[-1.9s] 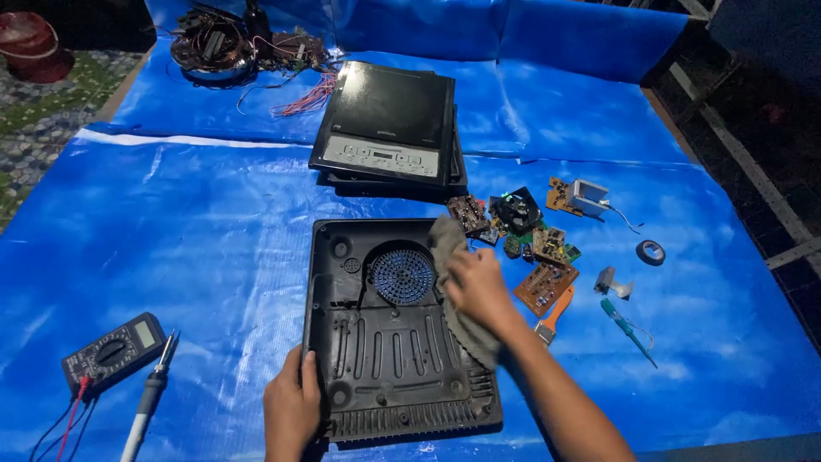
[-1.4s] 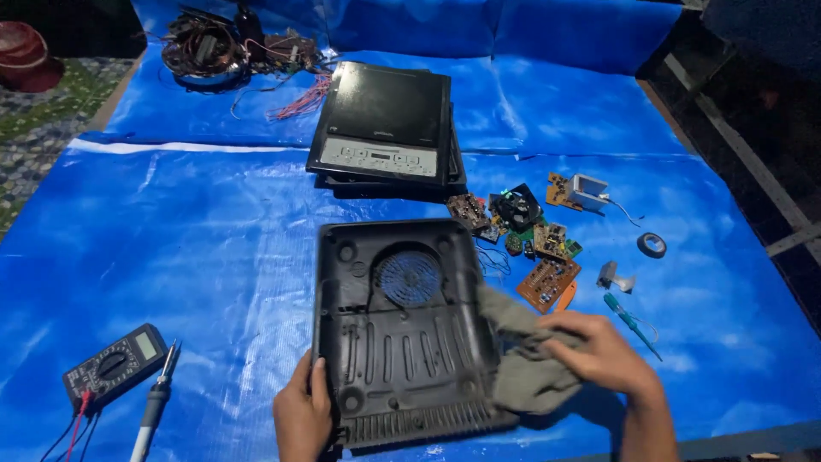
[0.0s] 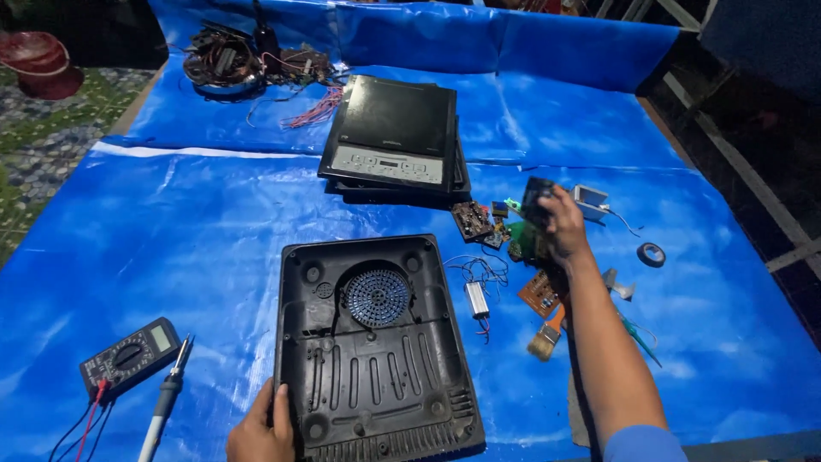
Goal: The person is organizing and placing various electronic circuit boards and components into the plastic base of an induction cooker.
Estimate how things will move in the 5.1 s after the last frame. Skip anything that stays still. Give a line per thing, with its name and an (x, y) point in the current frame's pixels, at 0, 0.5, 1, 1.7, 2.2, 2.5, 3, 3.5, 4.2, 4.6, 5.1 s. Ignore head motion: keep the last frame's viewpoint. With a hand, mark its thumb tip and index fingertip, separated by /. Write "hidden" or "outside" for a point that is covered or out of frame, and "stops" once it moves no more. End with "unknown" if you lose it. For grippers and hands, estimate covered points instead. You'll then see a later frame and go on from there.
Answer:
black cooling fan: (540, 203) (432, 260) (375, 294) stops
dark brown circuit board: (472, 221) (472, 221) (472, 221) (472, 221) (472, 221) (472, 221) (471, 219) (470, 216) (372, 363) (332, 373) (319, 383)
right hand: (542, 199)/(546, 184) (433, 288)/(426, 229) (384, 318)/(362, 270) (381, 319)/(367, 267) (388, 318)/(370, 266) (387, 317)/(371, 267) (469, 230)/(482, 201) (467, 232)/(485, 204) (375, 396)/(393, 354) (311, 408)/(353, 376) (327, 426)/(327, 364)

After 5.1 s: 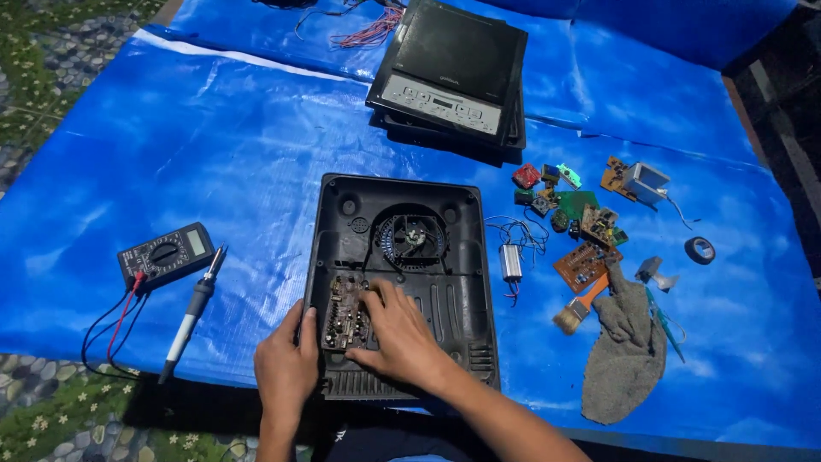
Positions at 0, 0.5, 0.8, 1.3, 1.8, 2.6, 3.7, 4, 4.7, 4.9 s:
dark brown circuit board: (346, 314) (349, 311) (373, 314) (558, 307) (543, 307) stops
long orange-brown circuit board: (585, 266) (585, 266) (585, 266) (585, 266) (592, 264) (527, 310) (448, 303) (371, 318) (350, 308) (351, 316)
right hand: (349, 355)/(357, 297) (352, 351)/(356, 282) (383, 357)/(381, 288) (559, 317)/(589, 273) (585, 273)/(595, 267) (520, 316)/(537, 278) (455, 316)/(466, 267) (372, 330)/(367, 291) (349, 329)/(348, 279) (344, 336)/(343, 290)

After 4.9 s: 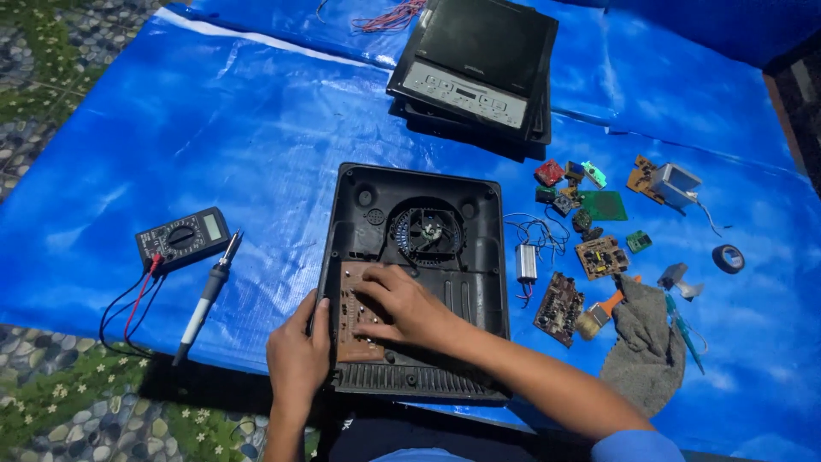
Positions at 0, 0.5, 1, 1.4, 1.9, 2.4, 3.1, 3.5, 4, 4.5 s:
left hand: (324, 305)/(326, 292) (324, 306)/(323, 291) (326, 305)/(319, 291) (325, 306)/(325, 292) (323, 306)/(325, 293) (324, 305)/(318, 291) (351, 306)/(343, 277) (358, 314)/(345, 275) stops
right hand: (356, 331)/(356, 285) (366, 362)/(356, 284) (354, 343)/(356, 277) (351, 340)/(353, 278) (347, 352)/(341, 277) (353, 350)/(350, 272) (370, 347)/(369, 272) (386, 339)/(385, 276) (375, 341)/(375, 280) (376, 331)/(374, 275)

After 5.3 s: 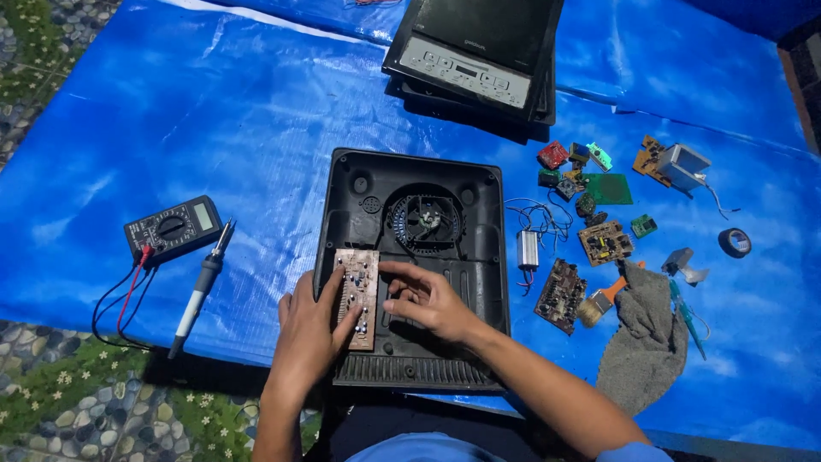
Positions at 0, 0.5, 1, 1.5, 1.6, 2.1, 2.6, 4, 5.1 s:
dark brown circuit board: (561, 295) (561, 295) (561, 295) (561, 295) (568, 292) (565, 297) (481, 298) (472, 293) (473, 293)
left hand: (358, 307)/(340, 266) (361, 303)/(345, 266) (344, 297)/(344, 260) (311, 300)/(297, 265) (309, 300)/(307, 270) (310, 301)/(313, 284) (316, 302)/(317, 284) stops
right hand: (386, 307)/(378, 267) (386, 305)/(386, 256) (380, 330)/(381, 264) (543, 296)/(569, 251) (550, 305)/(570, 266) (543, 325)/(569, 270) (465, 338)/(477, 266) (470, 334)/(484, 262) (466, 332)/(481, 260)

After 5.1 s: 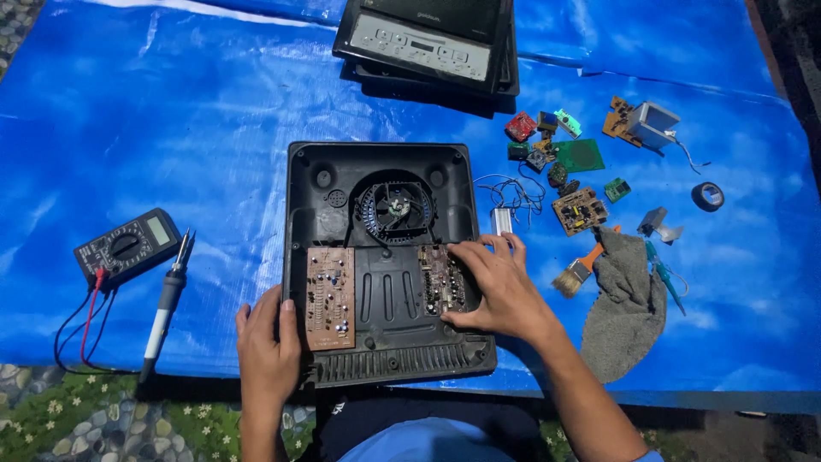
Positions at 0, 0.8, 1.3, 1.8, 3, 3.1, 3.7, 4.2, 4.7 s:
square yellow circuit board: (580, 210) (580, 211) (569, 214) (392, 259) (382, 313) (381, 313) (384, 312) stops
right hand: (442, 320)/(450, 245) (560, 233)/(601, 200) (553, 233)/(588, 202) (375, 282)/(415, 256) (397, 328)/(396, 307) (401, 335)/(397, 309) (407, 334)/(403, 305) (416, 340)/(411, 293) (438, 333)/(435, 289)

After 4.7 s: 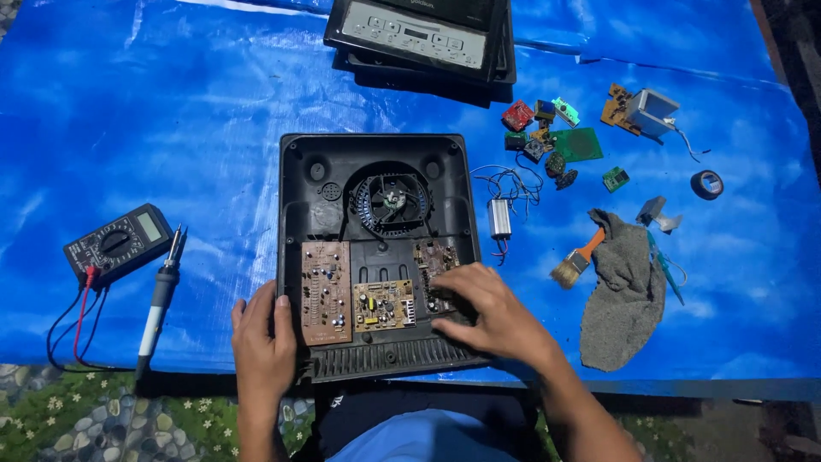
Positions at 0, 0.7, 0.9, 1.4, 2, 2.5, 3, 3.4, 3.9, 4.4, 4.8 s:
grey cleaning cloth: (623, 291) (623, 291) (623, 291) (623, 291) (623, 291) (623, 291) (623, 291) (623, 291) (623, 303) (627, 318) (627, 329)
small round dark green component: (554, 166) (554, 166) (554, 166) (554, 166) (554, 166) (554, 166) (554, 166) (544, 184) stops
right hand: (434, 327)/(432, 282) (411, 327)/(410, 293) (412, 326)/(411, 293) (434, 320)/(432, 281) (488, 244)/(509, 213) (585, 179)/(598, 157) (579, 174)/(586, 153) (551, 186)/(548, 173) (601, 261)/(615, 225) (642, 255)/(659, 232) (618, 291)/(635, 264)

